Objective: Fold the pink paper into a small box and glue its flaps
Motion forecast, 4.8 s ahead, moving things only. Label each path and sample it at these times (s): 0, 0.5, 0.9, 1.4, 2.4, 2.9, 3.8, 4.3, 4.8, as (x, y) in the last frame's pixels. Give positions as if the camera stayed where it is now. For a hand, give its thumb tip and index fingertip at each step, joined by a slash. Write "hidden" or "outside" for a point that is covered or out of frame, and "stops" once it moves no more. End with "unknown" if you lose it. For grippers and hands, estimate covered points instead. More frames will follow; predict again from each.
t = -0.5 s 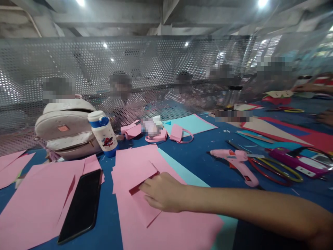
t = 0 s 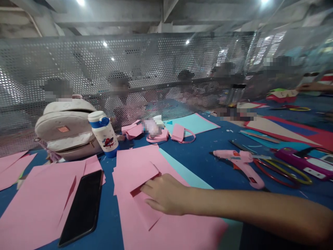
folded pink paper piece: (147, 192) (147, 189) (146, 188) (148, 182) (148, 180) stops
right hand: (146, 202)/(145, 193) (146, 204)/(146, 192) (155, 202)/(145, 192) (158, 197)/(155, 183) (156, 197)/(157, 182) (157, 189)/(153, 181) (158, 189)/(156, 183) (160, 193)/(150, 185) (162, 199)/(145, 188)

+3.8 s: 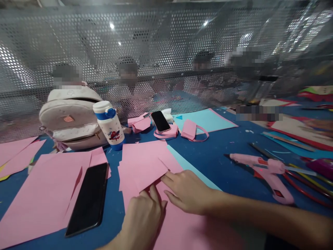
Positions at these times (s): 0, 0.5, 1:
left hand: (157, 200)/(150, 191) (158, 198)/(155, 192) (161, 200)/(160, 192)
right hand: (166, 192)/(164, 184) (168, 196)/(158, 185) (171, 203)/(152, 188)

